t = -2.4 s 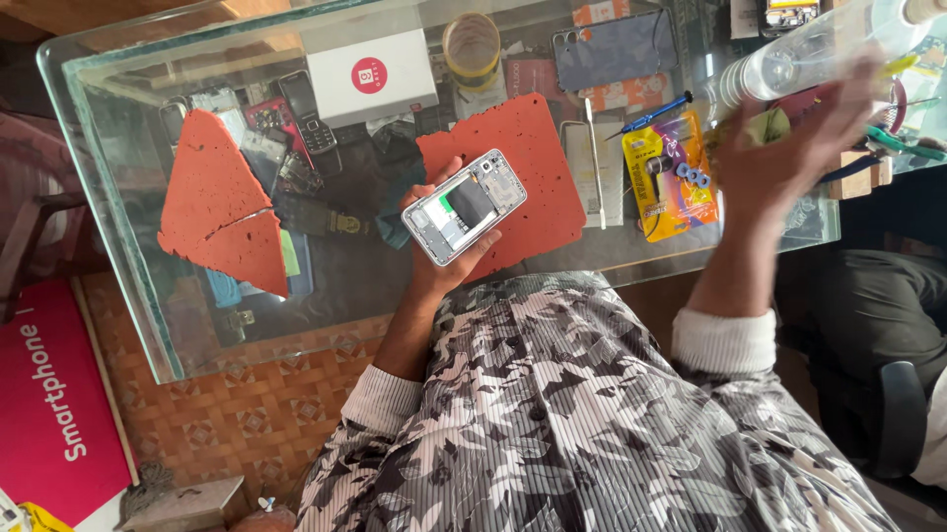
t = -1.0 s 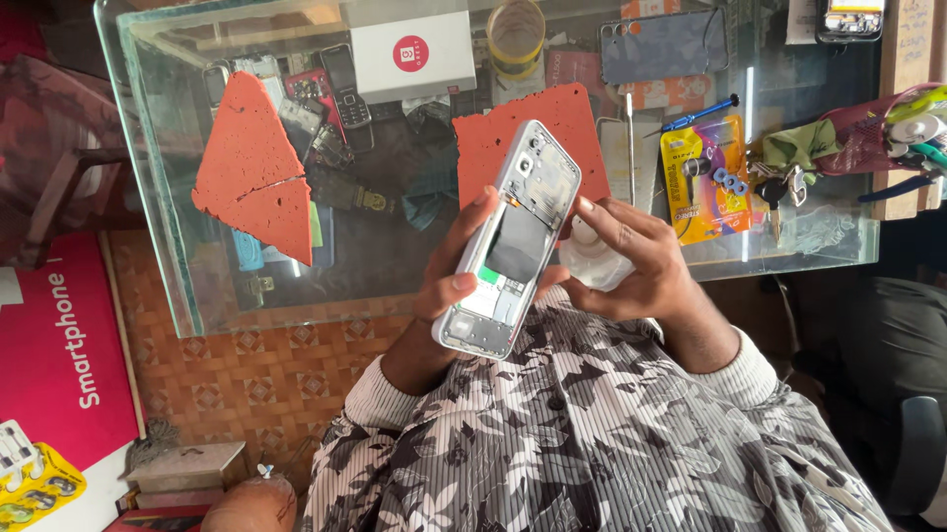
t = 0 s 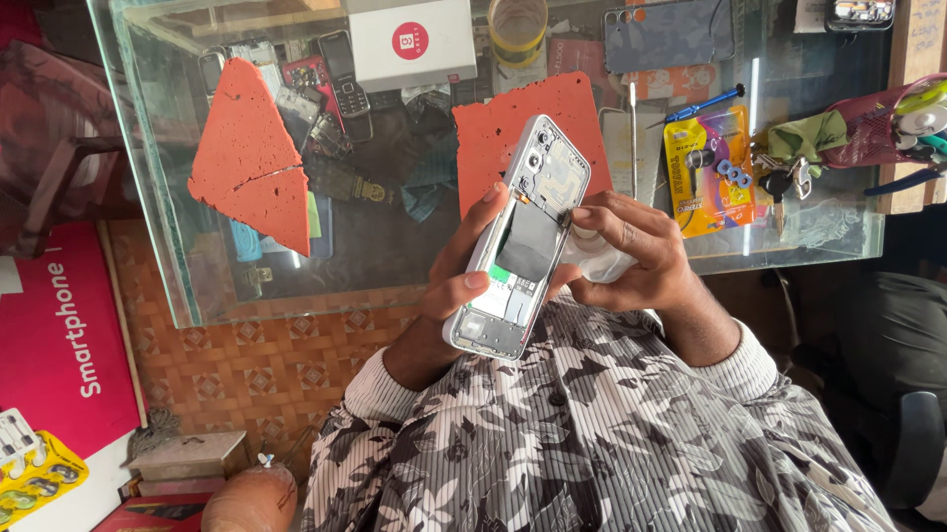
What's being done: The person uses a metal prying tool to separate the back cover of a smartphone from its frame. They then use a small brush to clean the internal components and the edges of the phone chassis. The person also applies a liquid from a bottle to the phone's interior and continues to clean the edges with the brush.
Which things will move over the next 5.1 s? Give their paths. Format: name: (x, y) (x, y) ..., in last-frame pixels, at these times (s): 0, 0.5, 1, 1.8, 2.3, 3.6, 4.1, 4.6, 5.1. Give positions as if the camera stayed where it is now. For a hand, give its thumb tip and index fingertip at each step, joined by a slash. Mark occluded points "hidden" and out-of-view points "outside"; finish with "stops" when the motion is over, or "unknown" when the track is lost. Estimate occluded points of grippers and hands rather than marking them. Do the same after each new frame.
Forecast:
opened silver smartphone: (518, 238) (518, 239) (505, 248) (497, 252) (497, 254) (486, 191) stops
clear plastic bottle: (598, 250) (603, 244) (619, 241) (618, 248) (619, 249) (839, 66) stops
metal prying tool: (633, 139) (633, 139) (633, 139) (633, 139) (633, 139) (633, 139) (633, 139) (630, 140) (700, 184)
left hand: (478, 284)/(504, 186) (476, 284)/(503, 187) (505, 293)/(498, 189) (431, 209)/(502, 182) (435, 205)/(499, 177) (515, 223)/(462, 172) stops
right hand: (575, 266)/(579, 206) (582, 263)/(589, 198) (592, 265)/(604, 186) (594, 275)/(595, 204) (595, 273)/(597, 204) (867, 47)/outside (738, 150)/(734, 153) (633, 172)/(646, 173) (690, 172)/(680, 166)

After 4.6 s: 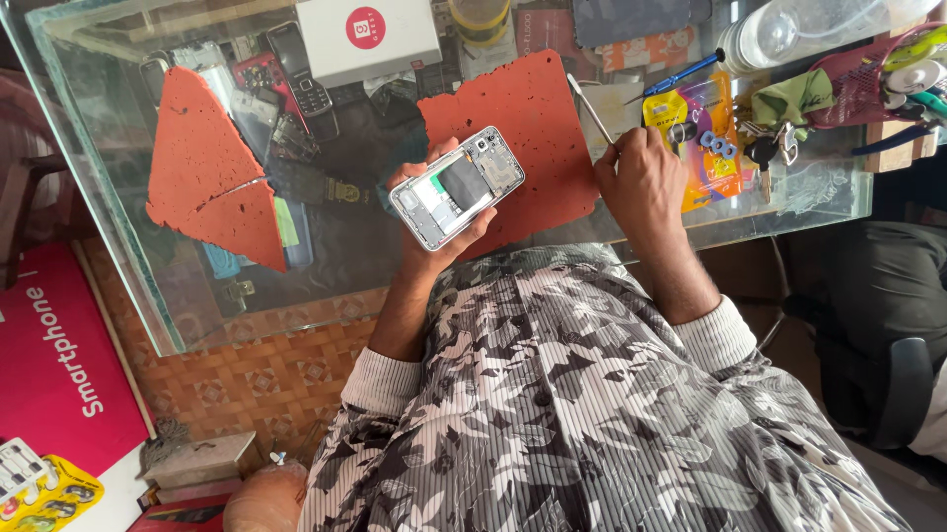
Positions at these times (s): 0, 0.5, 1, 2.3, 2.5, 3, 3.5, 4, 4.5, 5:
metal prying tool: (601, 127) (677, 179) (709, 161) (573, 223) (564, 234) (559, 229) (551, 227) (558, 213) (554, 213) (542, 218)
right hand: (609, 152)/(622, 152) (667, 152)/(656, 148) (707, 151)/(716, 152) (576, 213)/(557, 173) (572, 223)/(542, 191) (567, 215)/(545, 188) (563, 214)/(534, 183) (558, 197)/(535, 176) (553, 196)/(535, 179) (542, 199)/(525, 179)

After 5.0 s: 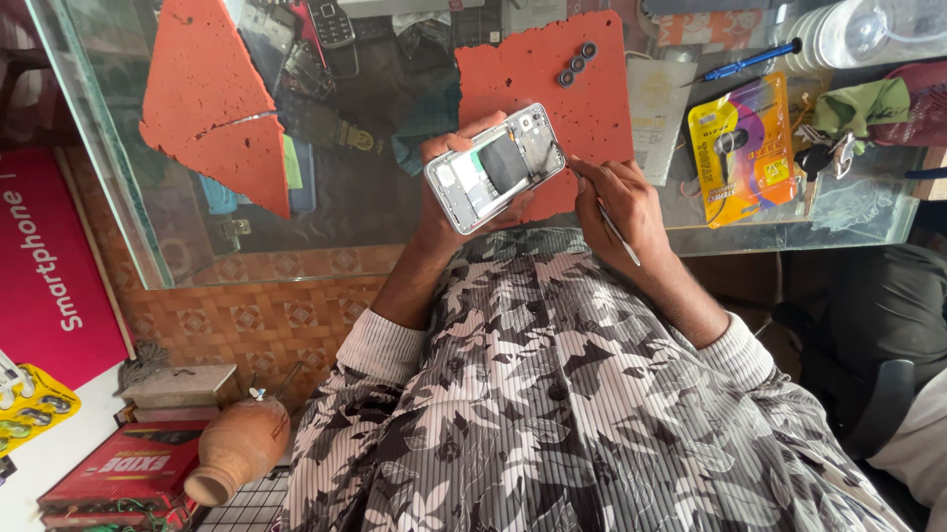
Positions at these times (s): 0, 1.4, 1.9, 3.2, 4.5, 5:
opened silver smartphone: (494, 168) (496, 171) (498, 169) (501, 163) (514, 162) (503, 165)
metal prying tool: (602, 208) (600, 203) (606, 196) (758, 155) stops
yellow and purple blister pack: (743, 148) (743, 148) (743, 148) (746, 131) (719, 166) (719, 166)
left hand: (529, 201)/(473, 146) (531, 200)/(474, 145) (534, 199)/(477, 146) (536, 197)/(477, 140) (546, 198)/(490, 141) (499, 184)/(480, 121)
right hand: (585, 183)/(571, 160) (578, 170)/(566, 142) (585, 169)/(574, 143) (748, 150)/(761, 134) unknown

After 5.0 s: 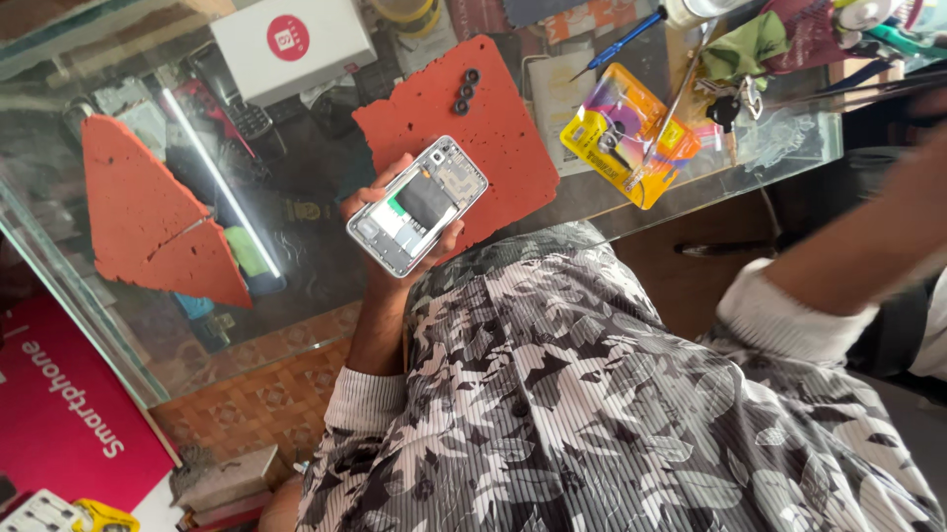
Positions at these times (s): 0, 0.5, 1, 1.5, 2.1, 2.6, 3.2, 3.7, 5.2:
thin metal tweezers: (880, 92) (532, 166) (497, 198) (493, 188) hidden hidden hidden hidden hidden
left hand: (414, 228)/(386, 171) (457, 239)/(386, 190) (465, 240)/(393, 204) (468, 241)/(398, 205) (467, 242)/(396, 205) (467, 237)/(396, 204) stops
right hand: (914, 99)/(914, 104) (537, 190)/(533, 152) (522, 223)/(494, 186) (525, 222)/(497, 185) (518, 220)/(490, 178) (518, 219)/(493, 182) (515, 220)/(489, 179) stops

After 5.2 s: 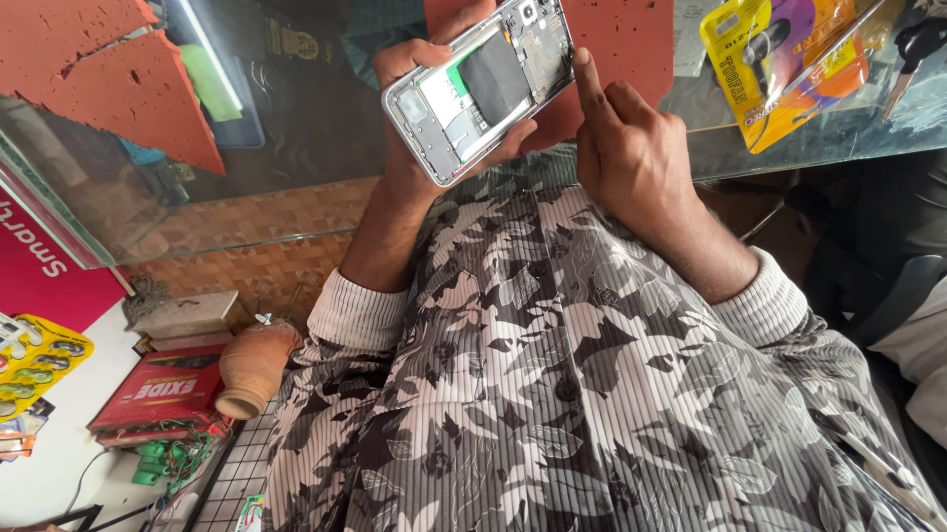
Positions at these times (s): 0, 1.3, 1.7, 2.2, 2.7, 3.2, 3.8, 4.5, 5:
opened silver smartphone: (479, 86) (474, 85) (470, 91) (463, 80) (498, 68) (481, 75) (477, 78) stops
left hand: (533, 131)/(448, 59) (531, 130)/(448, 58) (524, 135)/(443, 63) (454, 95)/outside (532, 99)/(452, 15) (534, 120)/(452, 37) stops
right hand: (588, 125)/(585, 51) (587, 121)/(582, 47) (581, 122)/(571, 49) (578, 123)/(583, 34) (604, 117)/(614, 27) (589, 122)/(586, 41) (584, 113)/(581, 31) (582, 117)/(581, 41) (584, 117)/(579, 41)

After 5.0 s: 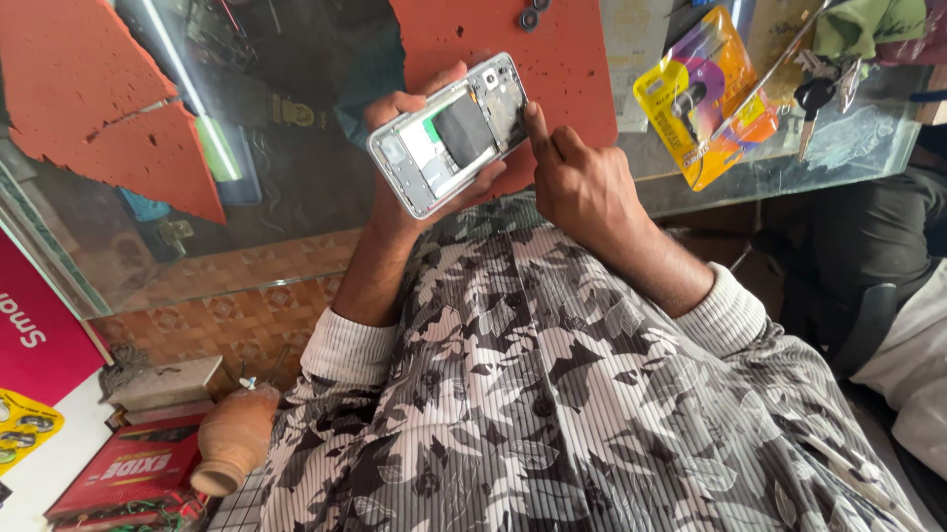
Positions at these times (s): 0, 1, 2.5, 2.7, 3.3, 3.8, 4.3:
right hand: (545, 165)/(534, 104) (543, 162)/(533, 95) (544, 153)/(530, 94) (539, 148)/(527, 93) (539, 145)/(529, 84) (557, 167)/(541, 109) (553, 175)/(540, 112)

